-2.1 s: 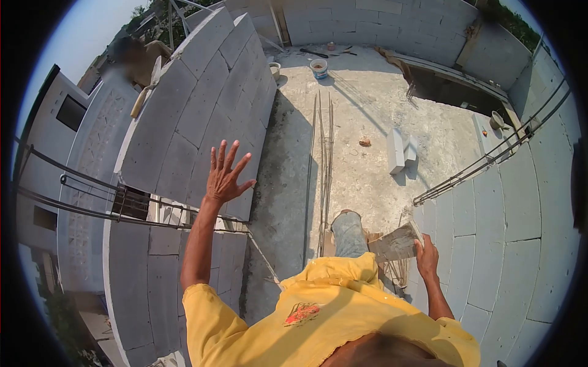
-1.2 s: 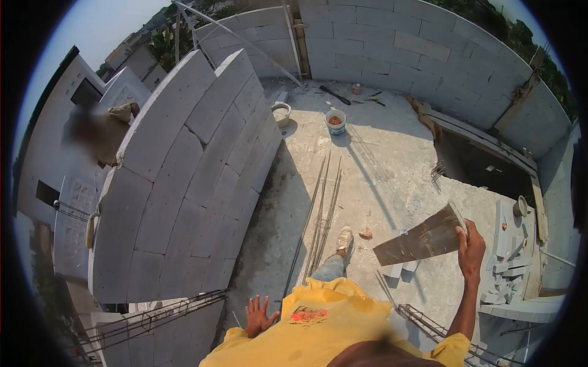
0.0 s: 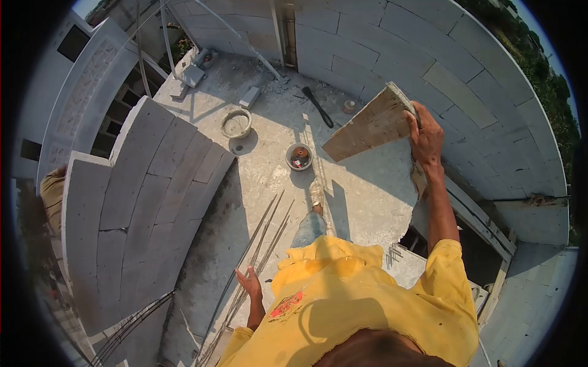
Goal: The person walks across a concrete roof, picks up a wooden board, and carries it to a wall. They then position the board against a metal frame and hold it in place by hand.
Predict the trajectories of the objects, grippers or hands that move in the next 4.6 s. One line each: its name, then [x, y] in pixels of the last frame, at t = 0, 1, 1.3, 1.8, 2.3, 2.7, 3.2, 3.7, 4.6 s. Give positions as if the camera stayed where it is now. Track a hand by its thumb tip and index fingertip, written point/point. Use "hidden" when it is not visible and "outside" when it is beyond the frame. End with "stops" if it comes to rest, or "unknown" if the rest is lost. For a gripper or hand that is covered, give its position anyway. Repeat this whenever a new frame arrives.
plywood board: [369, 127] [311, 7] [305, 6] [292, 0] [305, 29] [305, 33] [302, 28] [295, 25] [293, 21]
right hand: [406, 114]/[411, 105] [322, 5]/[324, 1] [313, 4]/outside [298, 0]/outside [320, 13]/[324, 8] [300, 10]/[307, 8] [291, 10]/[295, 7] [287, 7]/[291, 5] [288, 8]/[291, 5]

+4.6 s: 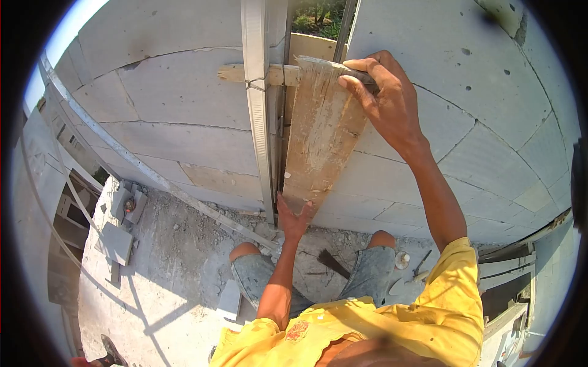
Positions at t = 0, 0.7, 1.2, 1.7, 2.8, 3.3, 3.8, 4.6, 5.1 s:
plywood board: [322, 133] [319, 163] [316, 183] [352, 191] [383, 223] [403, 228] [385, 220] [383, 210] [360, 175]
left hand: [311, 204]/[278, 194] [307, 198]/[288, 181] [297, 202]/[285, 196] [311, 217]/[302, 209] [323, 231]/[317, 220] [330, 234]/[326, 221] [295, 218]/[280, 203] [279, 166]/[261, 153] [324, 206]/[326, 194]
right hand: [344, 84]/[351, 70] [351, 90]/[360, 75] [346, 99]/[361, 78] [430, 143]/[442, 120] [454, 215]/[460, 198] [457, 228]/[468, 205] [461, 217]/[470, 199] [452, 194]/[464, 173] [397, 135]/[406, 110]

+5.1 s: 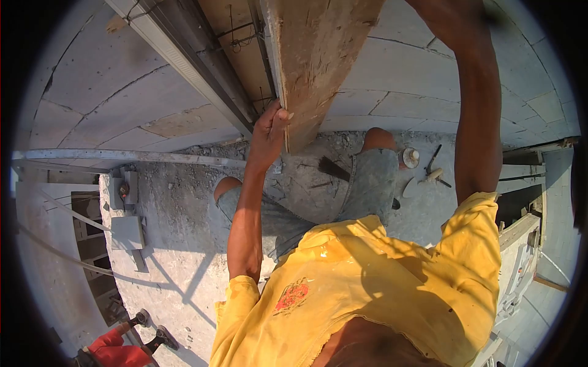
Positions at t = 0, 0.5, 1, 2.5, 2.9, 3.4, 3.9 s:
plywood board: [317, 55] [311, 71] [313, 82] [352, 63] [329, 50] [358, 51] [346, 38]
long thin wood veneer strip: hidden hidden hidden hidden [378, 99] [478, 99] hidden
left hand: [288, 111]/[291, 95] [294, 109]/[289, 91] [292, 104]/[293, 92] [308, 114]/[310, 99] [316, 105]/[311, 98] [326, 109]/[323, 98] [318, 105]/[314, 98]
right hand: outside [312, 111]/[357, 70] [293, 122]/[346, 79] [347, 110]/[346, 105] [419, 116]/[414, 130] [515, 84]/[517, 106] unknown

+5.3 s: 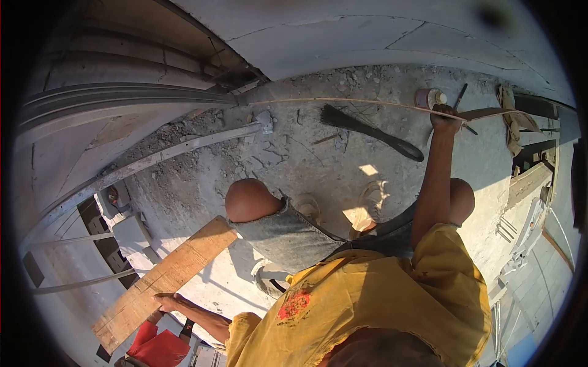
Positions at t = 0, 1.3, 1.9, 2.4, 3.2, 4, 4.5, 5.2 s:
plywood board: [165, 280] [187, 240] stops
long thin wood veneer strip: [386, 104] [348, 127] [406, 132] [413, 142] [437, 153] [412, 155] [434, 159] [387, 158]
short wood veneer piece: hidden hidden hidden hidden hidden hidden [526, 177] [506, 155]
left hand: [149, 294]/[156, 298] [264, 169]/[231, 143] [332, 162]/[325, 155] [331, 145]/[335, 134] [373, 161]/[369, 154] [392, 138]/[371, 136] [401, 154]/[381, 147] [351, 146]/[337, 152]
right hand: [460, 111]/[454, 115] [432, 114]/[425, 106] [498, 117]/[489, 108] [517, 139]/[510, 133] [526, 168]/[520, 152] [486, 142]/[491, 137] [521, 166]/[515, 155] [494, 164]/[504, 167]

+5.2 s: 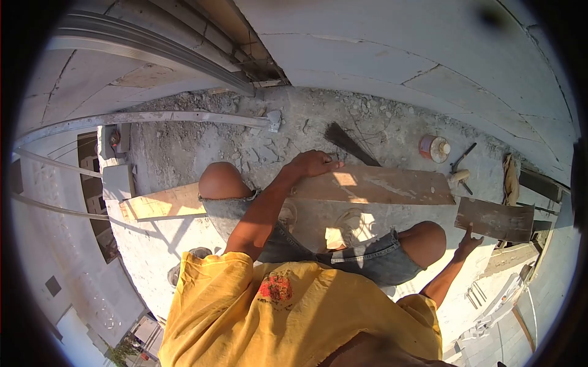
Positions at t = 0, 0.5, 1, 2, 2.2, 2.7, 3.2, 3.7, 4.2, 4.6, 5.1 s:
long thin wood veneer strip: [372, 185] [356, 150] [351, 111] [278, 77] [279, 79] [271, 76] [331, 76] [345, 94] [346, 94] [344, 99] [340, 102]
short wood veneer piece: [494, 219] [469, 193] stops
left hand: [341, 163]/[328, 166] [337, 127]/[322, 130] [248, 101]/[256, 98] [216, 95]/[208, 78] [218, 94]/[209, 77] [212, 90]/[196, 78] [214, 89]/[206, 76] [238, 105]/[238, 91] [271, 102]/[266, 79] [280, 91]/[269, 78] [285, 84]/[270, 79]
right hand: [479, 224]/[489, 231] [410, 194]/[400, 161] [412, 138]/[411, 131] [332, 82]/[335, 73] [331, 83]/[334, 74] [314, 74]/[299, 63] [392, 82]/[375, 68] [387, 105]/[379, 94] [385, 106]/[383, 98] [383, 117]/[377, 104] [379, 120]/[373, 109]

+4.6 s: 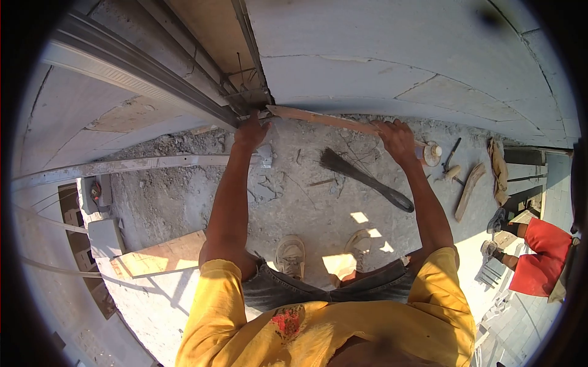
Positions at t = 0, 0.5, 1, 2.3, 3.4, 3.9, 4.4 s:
long thin wood veneer strip: [340, 123] [337, 126] [310, 114] [326, 111] [323, 110] [324, 110] [328, 111]
left hand: [269, 123]/[255, 110] [275, 115]/[257, 112] [272, 121]/[257, 110] [251, 122]/[248, 108] [262, 109]/[258, 108] [271, 111]/[259, 117] [277, 110]/[262, 114]
right hand: [381, 134]/[375, 122] [378, 138]/[372, 128] [358, 128]/[354, 118] [367, 114]/[363, 104] [363, 114]/[359, 106] [361, 111]/[362, 107] [366, 122]/[369, 110]

